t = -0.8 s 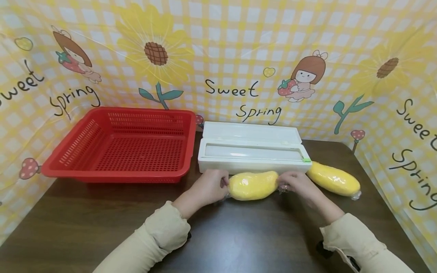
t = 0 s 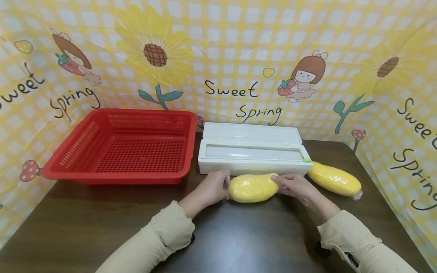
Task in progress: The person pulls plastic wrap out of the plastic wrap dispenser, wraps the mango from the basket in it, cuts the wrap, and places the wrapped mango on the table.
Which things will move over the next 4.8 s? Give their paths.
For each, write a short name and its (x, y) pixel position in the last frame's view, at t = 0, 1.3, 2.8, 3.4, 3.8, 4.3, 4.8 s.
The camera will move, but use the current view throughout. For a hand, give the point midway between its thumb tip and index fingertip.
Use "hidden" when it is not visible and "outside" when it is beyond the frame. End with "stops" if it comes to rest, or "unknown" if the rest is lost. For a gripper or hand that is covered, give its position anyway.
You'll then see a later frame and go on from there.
plastic-wrapped yellow mango: (253, 188) (249, 185) (249, 191) (248, 197) (248, 199) stops
left hand: (221, 190) (228, 173) (228, 173) (234, 179) (232, 181) (234, 181) (238, 181)
right hand: (264, 180) (257, 178) (258, 172) (252, 179) (249, 184) (243, 185) (245, 185)

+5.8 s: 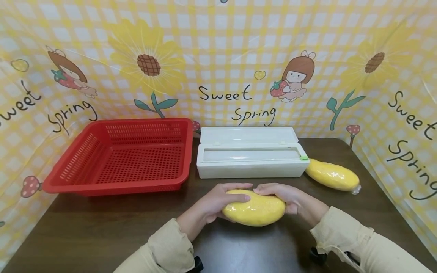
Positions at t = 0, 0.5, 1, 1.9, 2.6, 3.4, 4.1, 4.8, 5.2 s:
plastic-wrapped yellow mango: (254, 208) (255, 208) (253, 204) (247, 195) (246, 195) (245, 191) (245, 202) (241, 196) (244, 195)
left hand: (244, 191) (244, 188) (239, 185) (233, 179) (226, 172) (219, 170) (218, 177) (214, 173) (214, 176)
right hand: (246, 192) (243, 192) (245, 186) (257, 175) (254, 174) (254, 174) (256, 180) (255, 172) (256, 172)

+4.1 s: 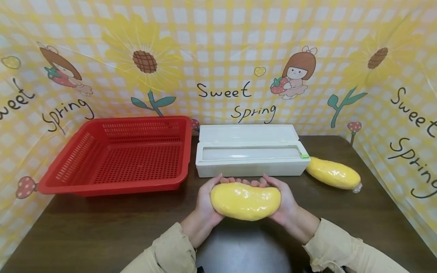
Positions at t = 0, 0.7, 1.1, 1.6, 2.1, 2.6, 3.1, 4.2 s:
plastic-wrapped yellow mango: (245, 202) (241, 196) (243, 195) (245, 201) (244, 201) (246, 202) (236, 198) (244, 206)
left hand: (217, 177) (213, 173) (214, 175) (216, 181) (214, 181) (216, 180) (208, 176) (213, 190)

